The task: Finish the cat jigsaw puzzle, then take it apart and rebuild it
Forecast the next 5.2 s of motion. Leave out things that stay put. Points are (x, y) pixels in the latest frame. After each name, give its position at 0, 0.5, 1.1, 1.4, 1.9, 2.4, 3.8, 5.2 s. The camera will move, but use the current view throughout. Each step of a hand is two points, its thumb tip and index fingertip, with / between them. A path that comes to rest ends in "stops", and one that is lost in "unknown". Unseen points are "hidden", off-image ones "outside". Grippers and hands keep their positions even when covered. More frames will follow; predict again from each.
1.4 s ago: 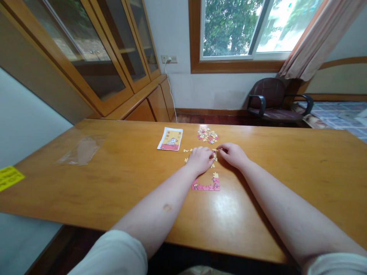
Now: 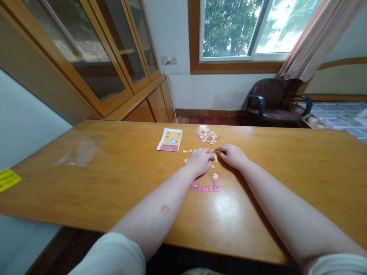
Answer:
yellow patterned puzzle piece: (191, 150) (190, 147) (198, 151) (198, 152) (193, 146) (204, 157) (191, 151) (191, 152)
left hand: (211, 160)/(215, 161) (190, 147)/(193, 146) (197, 152)/(199, 150) (197, 151)/(199, 150) (194, 146)/(196, 146) (206, 159)/(205, 159) (189, 150)/(189, 152) (190, 152)/(192, 150)
right hand: (220, 152)/(215, 152) (220, 152)/(215, 152) (213, 157)/(213, 153) (214, 157)/(214, 153) (215, 153)/(214, 151) (218, 148)/(219, 152) (224, 143)/(222, 148) (227, 141)/(224, 147)

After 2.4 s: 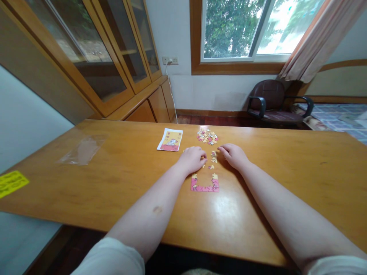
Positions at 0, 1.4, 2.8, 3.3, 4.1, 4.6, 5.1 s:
yellow patterned puzzle piece: (204, 157) (191, 151) (191, 152) (192, 152) (199, 153) stops
left hand: (206, 160)/(206, 160) (190, 150)/(189, 153) (190, 152)/(192, 151) (192, 155)/(191, 153) (199, 155)/(198, 154) stops
right hand: (219, 148)/(219, 152) (224, 143)/(223, 149) (227, 142)/(224, 147) (225, 143)/(223, 148) (205, 161)/(203, 151) (205, 163)/(201, 153) unknown

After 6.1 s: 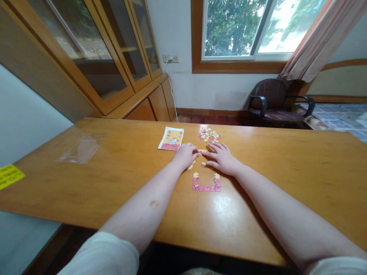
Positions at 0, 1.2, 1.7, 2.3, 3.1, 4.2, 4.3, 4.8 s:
small yellow puzzle piece: hidden (187, 151) (187, 151) (187, 151) (190, 154) (199, 160) stops
left hand: (199, 154)/(198, 154) (187, 152)/(187, 149) (184, 149)/(188, 148) (188, 152)/(186, 151) (189, 154)/(188, 154) (197, 160)/(196, 160) stops
right hand: (206, 163)/(202, 153) (213, 153)/(212, 146) (213, 152)/(212, 146) (214, 152)/(212, 146) (214, 151)/(212, 146) stops

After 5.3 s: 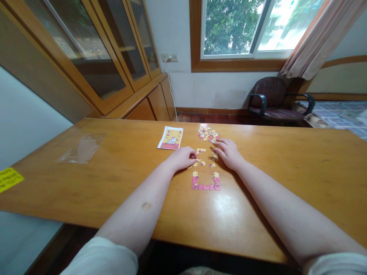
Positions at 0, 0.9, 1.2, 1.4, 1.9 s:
left hand: (197, 161)/(195, 160) (200, 161)/(201, 158) (203, 165)/(206, 164) (203, 166)/(204, 164) (203, 168)/(204, 167)

